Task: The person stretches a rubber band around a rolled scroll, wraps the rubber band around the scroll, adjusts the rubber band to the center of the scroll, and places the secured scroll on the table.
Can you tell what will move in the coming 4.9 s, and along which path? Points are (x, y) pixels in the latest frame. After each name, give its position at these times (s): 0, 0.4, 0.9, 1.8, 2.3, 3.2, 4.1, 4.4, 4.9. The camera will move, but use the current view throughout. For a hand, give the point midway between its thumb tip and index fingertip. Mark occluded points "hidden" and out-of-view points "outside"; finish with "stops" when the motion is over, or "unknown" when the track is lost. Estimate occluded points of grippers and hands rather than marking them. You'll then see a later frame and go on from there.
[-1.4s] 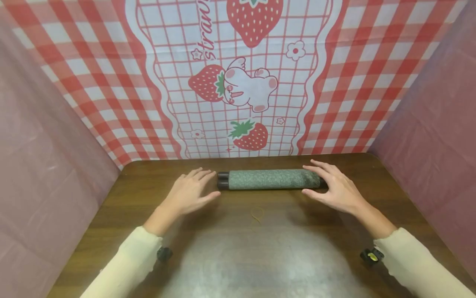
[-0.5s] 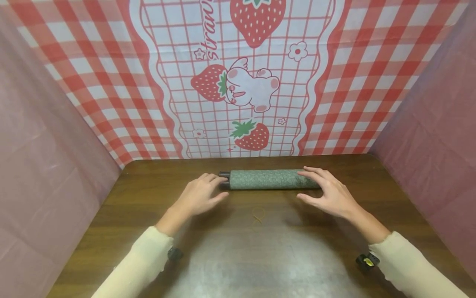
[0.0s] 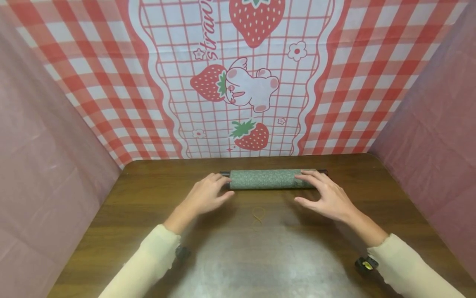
left hand: (237, 186) (241, 189) (244, 193) (251, 201) (254, 203) (259, 208) (260, 207) (258, 206) (259, 203)
right hand: (299, 188) (298, 191) (294, 198) (291, 209) (287, 214) (287, 221) stops

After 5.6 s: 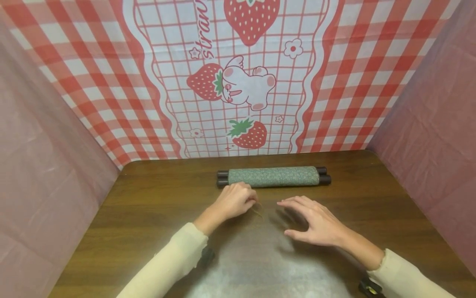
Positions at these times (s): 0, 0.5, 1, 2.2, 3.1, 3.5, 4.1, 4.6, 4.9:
yellow rubber band: (257, 209) (254, 204) (248, 197) (232, 185) (227, 191) (226, 189) (225, 187) stops
left hand: (261, 201) (258, 195) (252, 190) (233, 184) (230, 193) (229, 190) (228, 184) stops
right hand: (285, 217) (287, 212) (288, 209) (294, 201) (291, 200) (292, 198) (293, 196) stops

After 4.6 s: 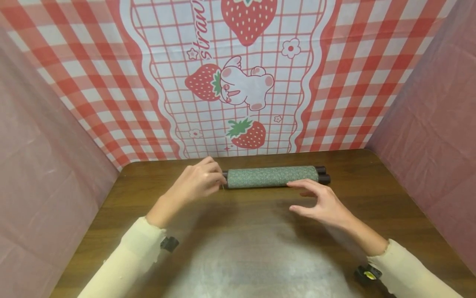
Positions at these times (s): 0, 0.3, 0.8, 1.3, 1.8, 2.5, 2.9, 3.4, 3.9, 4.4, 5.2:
yellow rubber band: (223, 185) (223, 185) (222, 184) (223, 184) (228, 183) (234, 183) (234, 183) (235, 183) (239, 184) (244, 184) (251, 185)
left hand: (227, 183) (227, 183) (226, 181) (227, 178) (231, 176) (238, 176) (239, 176) (240, 177) (244, 177) (250, 177) (256, 179)
right hand: (293, 196) (294, 194) (296, 193) (295, 194) (295, 194) (291, 191) (290, 191) (287, 191) (283, 191) (279, 190) (273, 190)

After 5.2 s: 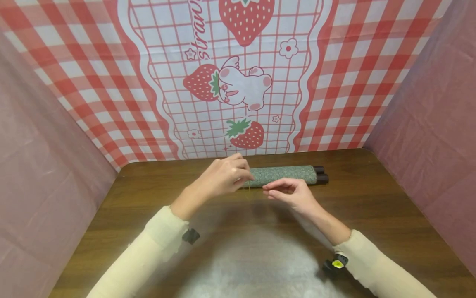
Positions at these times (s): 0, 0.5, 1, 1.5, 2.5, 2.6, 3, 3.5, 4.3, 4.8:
yellow rubber band: (249, 185) (253, 186) (256, 188) (257, 189) (259, 191) (259, 191) (260, 192) (261, 192) (260, 193) (258, 197)
left hand: (254, 179) (257, 181) (262, 182) (263, 184) (265, 184) (266, 185) (266, 185) (267, 185) (266, 177) (263, 177)
right hand: (272, 189) (268, 191) (265, 193) (262, 194) (258, 195) (258, 195) (258, 194) (257, 195) (255, 201) (253, 210)

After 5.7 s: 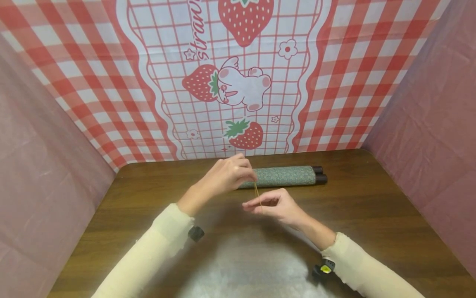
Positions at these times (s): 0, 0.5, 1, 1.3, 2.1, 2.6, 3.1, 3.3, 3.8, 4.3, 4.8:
yellow rubber band: (258, 197) (260, 204) (264, 204) (265, 205) (272, 204) (278, 201) (281, 201) (283, 200) (285, 197) (287, 193) (287, 190)
left hand: (259, 179) (257, 179) (254, 180) (250, 183) (243, 187) (239, 188) (236, 190) (237, 190) (238, 194) stops
right hand: (254, 206) (255, 207) (258, 206) (259, 210) (267, 207) (272, 205) (275, 204) (277, 202) (279, 197) (281, 192) (281, 190)

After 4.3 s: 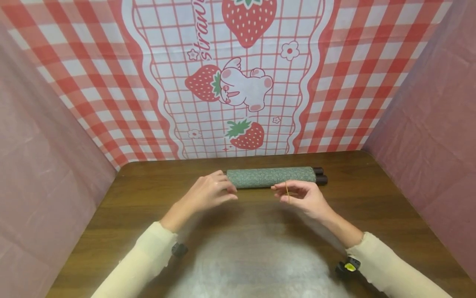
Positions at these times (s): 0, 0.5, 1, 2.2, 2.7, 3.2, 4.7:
left hand: (240, 195) (239, 195) (240, 189) (240, 179) (240, 178) (243, 178) (246, 179)

